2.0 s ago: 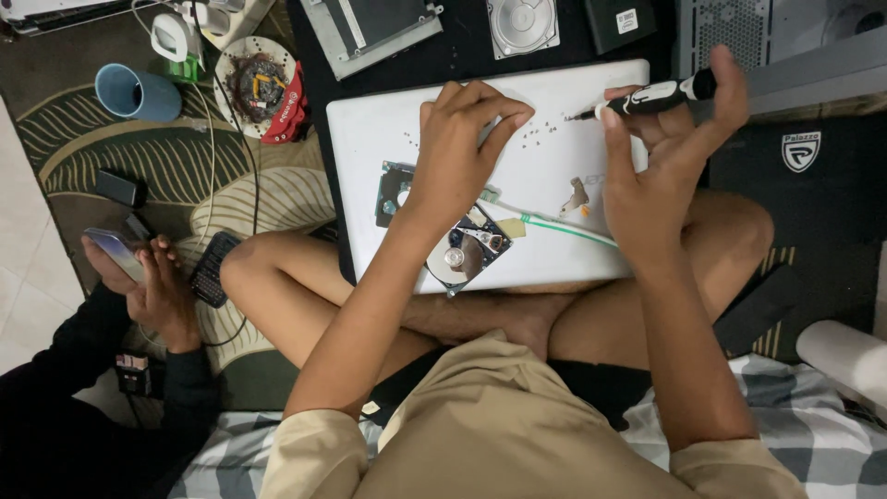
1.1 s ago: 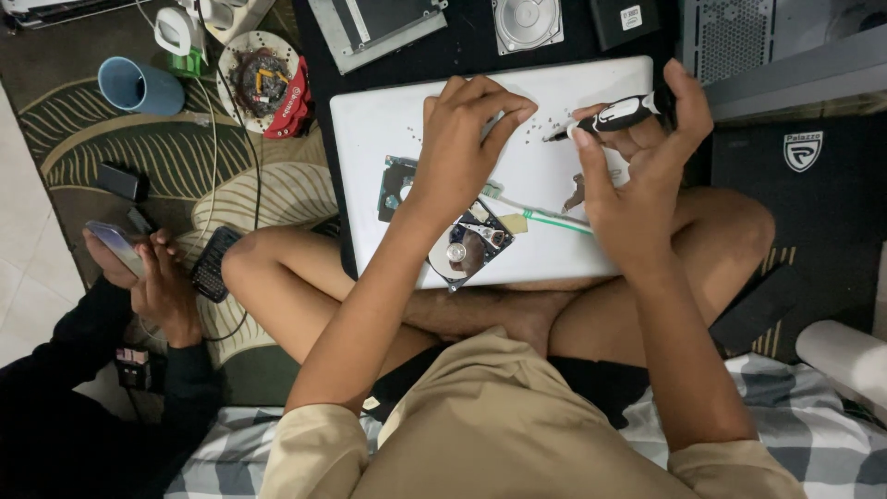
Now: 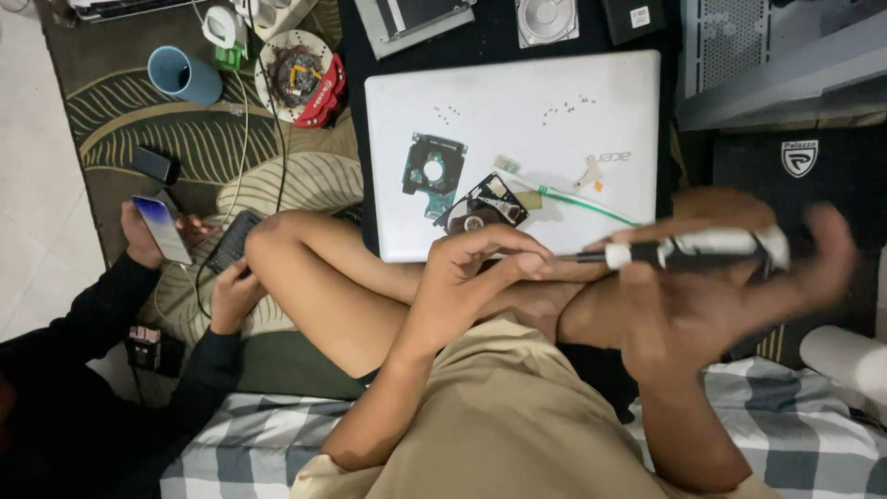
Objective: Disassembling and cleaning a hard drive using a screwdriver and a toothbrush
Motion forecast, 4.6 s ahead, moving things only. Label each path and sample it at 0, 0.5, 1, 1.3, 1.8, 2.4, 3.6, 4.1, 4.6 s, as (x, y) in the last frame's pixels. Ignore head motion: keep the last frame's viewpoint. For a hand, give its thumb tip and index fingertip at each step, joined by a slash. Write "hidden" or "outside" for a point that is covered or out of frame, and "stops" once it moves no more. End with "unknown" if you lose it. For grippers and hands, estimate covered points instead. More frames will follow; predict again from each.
black and white screwdriver: (679, 252) (684, 363) (664, 369) (656, 340) (586, 188) (529, 164) (495, 168) (495, 170) (495, 176)
left hand: (533, 263)/(543, 258) (524, 317)/(530, 307) (525, 316)/(530, 305) (520, 308)/(526, 295) (494, 233)/(491, 198) (501, 233)/(499, 189) (495, 230)/(493, 193) stops
right hand: (639, 245)/(814, 203) (606, 335)/(617, 317) (595, 346)/(605, 329) (633, 319)/(733, 329) (563, 206)/(635, 163) (519, 175)/(555, 127) (495, 185)/(494, 140) (487, 183)/(486, 139) (485, 187)/(491, 145)

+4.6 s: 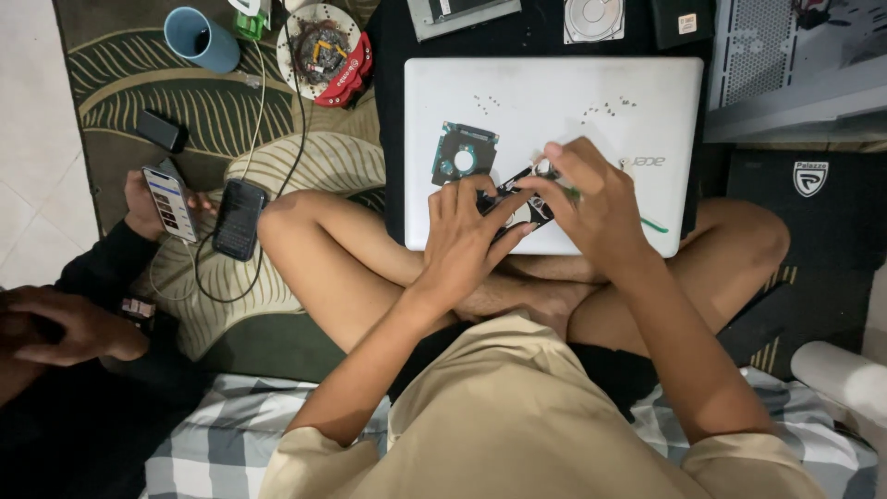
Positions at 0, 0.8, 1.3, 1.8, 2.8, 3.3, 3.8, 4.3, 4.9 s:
right hand: (530, 181)/(550, 137) (549, 176)/(560, 133) (524, 176)/(558, 132) (537, 182)/(551, 141) (526, 179)/(548, 148) (522, 177)/(543, 139) (536, 173)/(564, 140) stops

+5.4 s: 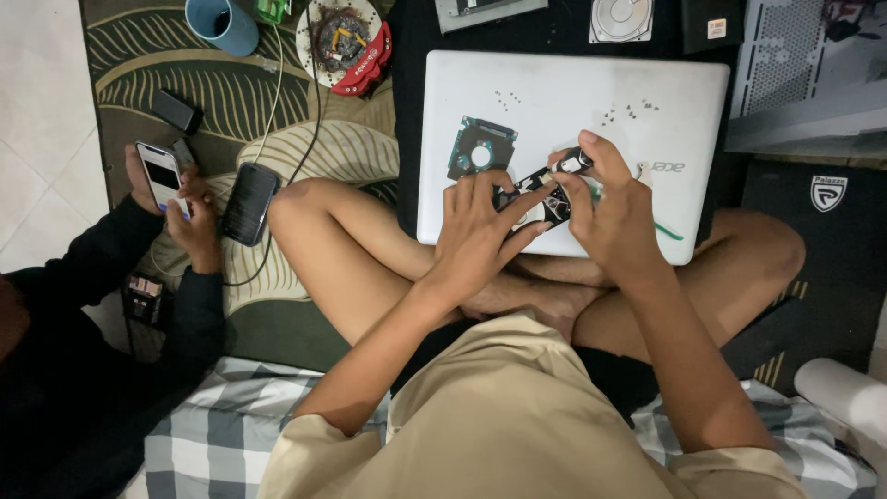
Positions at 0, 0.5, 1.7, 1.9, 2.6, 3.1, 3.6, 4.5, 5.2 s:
black and white screwdriver: (570, 162) (568, 163) (691, 152) (679, 149) (695, 137) (690, 135) (702, 205) (693, 279) (695, 282)
left hand: (545, 225)/(549, 187) (545, 224)/(550, 186) (547, 218)/(549, 180) (544, 216)/(544, 175) (525, 205)/(525, 196) (524, 207)/(523, 196) (532, 223)/(532, 205) (574, 281)/(574, 269) (578, 288)/(580, 278)
right hand: (566, 170)/(586, 130) (564, 170)/(582, 134) (656, 162)/(765, 142) (644, 155)/(727, 135) (658, 137)/(737, 125) (658, 139)/(743, 127) (658, 214)/(786, 180) (656, 285)/(795, 263) (666, 292)/(794, 263)

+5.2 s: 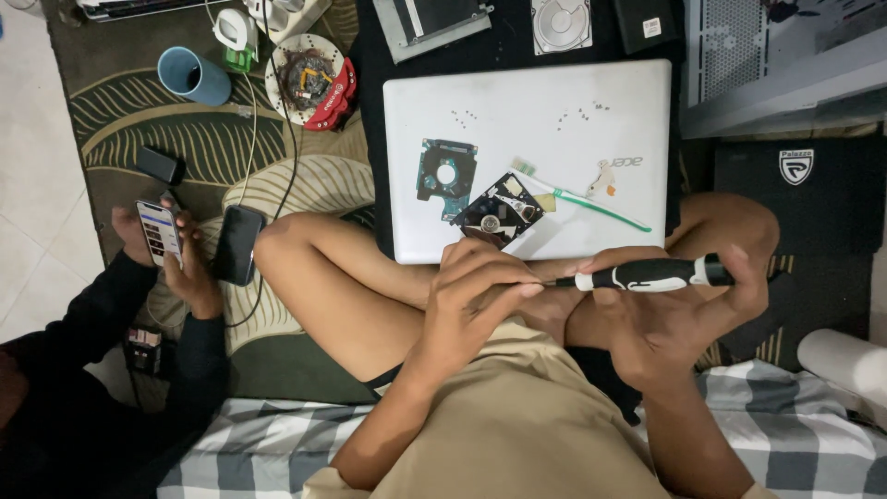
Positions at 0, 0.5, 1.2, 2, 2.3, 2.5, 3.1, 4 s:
black and white screwdriver: (640, 276) (646, 282) (632, 291) (651, 267) (625, 280) (616, 279) (611, 280) (608, 279)
left hand: (536, 293)/(537, 284) (542, 300)/(543, 291) (539, 300)/(545, 290) (484, 358)/(517, 336) (240, 270)/(277, 251) (129, 218)/(166, 204) (133, 211)/(163, 200) (387, 412)/(402, 371)
right hand: (619, 288)/(724, 248) (617, 291)/(725, 257) (607, 295)/(678, 280) (620, 278)/(717, 245) (596, 298)/(679, 255) (589, 304)/(678, 264) (583, 301)/(674, 259) (576, 294)/(672, 250)

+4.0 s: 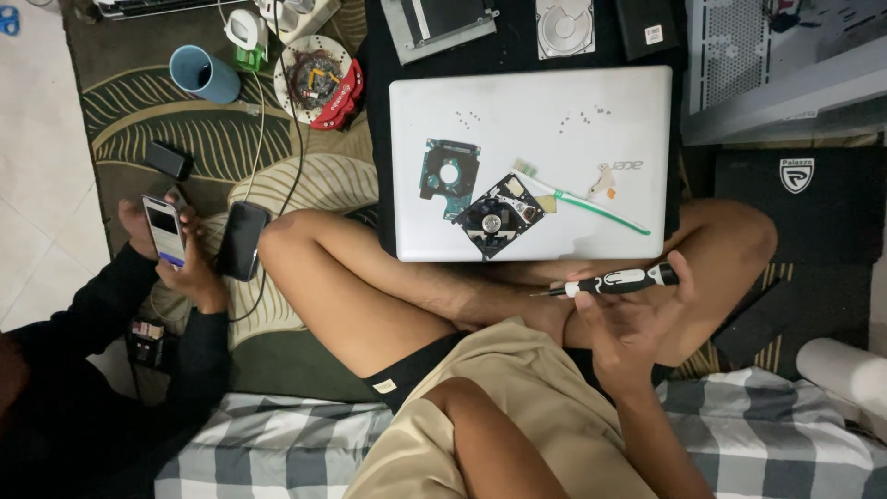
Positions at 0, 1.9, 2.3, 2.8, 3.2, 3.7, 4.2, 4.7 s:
black and white screwdriver: (614, 283) (659, 260) (655, 202) (562, 180) (547, 180) (531, 188) stops
left hand: (390, 413)/(405, 372) (696, 484)/(744, 481) (486, 215)/(487, 200) (502, 215)/(492, 179) (499, 213)/(488, 181) (498, 212)/(499, 182) stops
right hand: (582, 298)/(679, 255) (624, 264)/(725, 238) (622, 210)/(725, 182) (555, 193)/(595, 148) (538, 195)/(572, 147) (517, 204)/(541, 167) (524, 200)/(526, 170) (511, 206)/(533, 167)

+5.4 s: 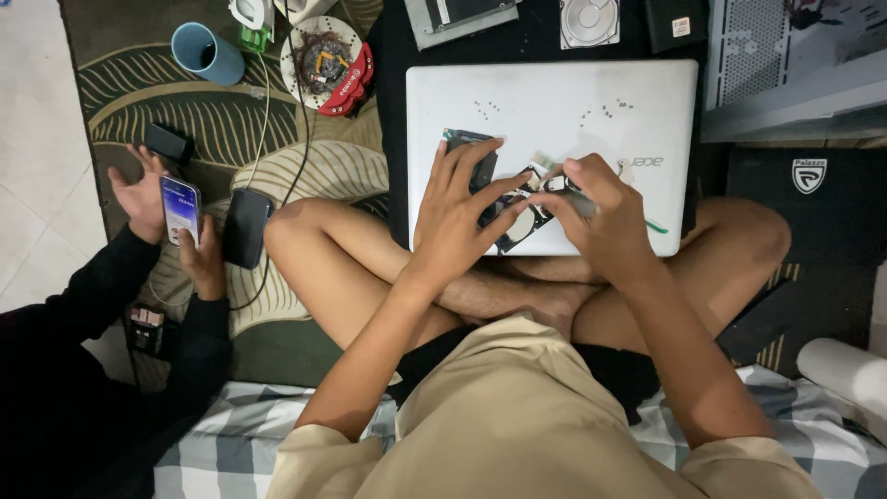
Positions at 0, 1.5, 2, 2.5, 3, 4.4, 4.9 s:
black and white screwdriver: (556, 180) (556, 181) (631, 192) (591, 240) (583, 230) (588, 215) (588, 215)
left hand: (525, 205)/(530, 175) (524, 207)/(529, 178) (531, 205)/(531, 172) (516, 258)/(525, 227) (536, 262)/(517, 219) (522, 199)/(507, 195) (516, 196)/(504, 194)
right hand: (538, 197)/(560, 159) (546, 197)/(568, 167) (616, 217)/(644, 189) (628, 249)/(607, 230) (604, 241)/(599, 221) (645, 169)/(652, 169) (606, 171)/(629, 172)

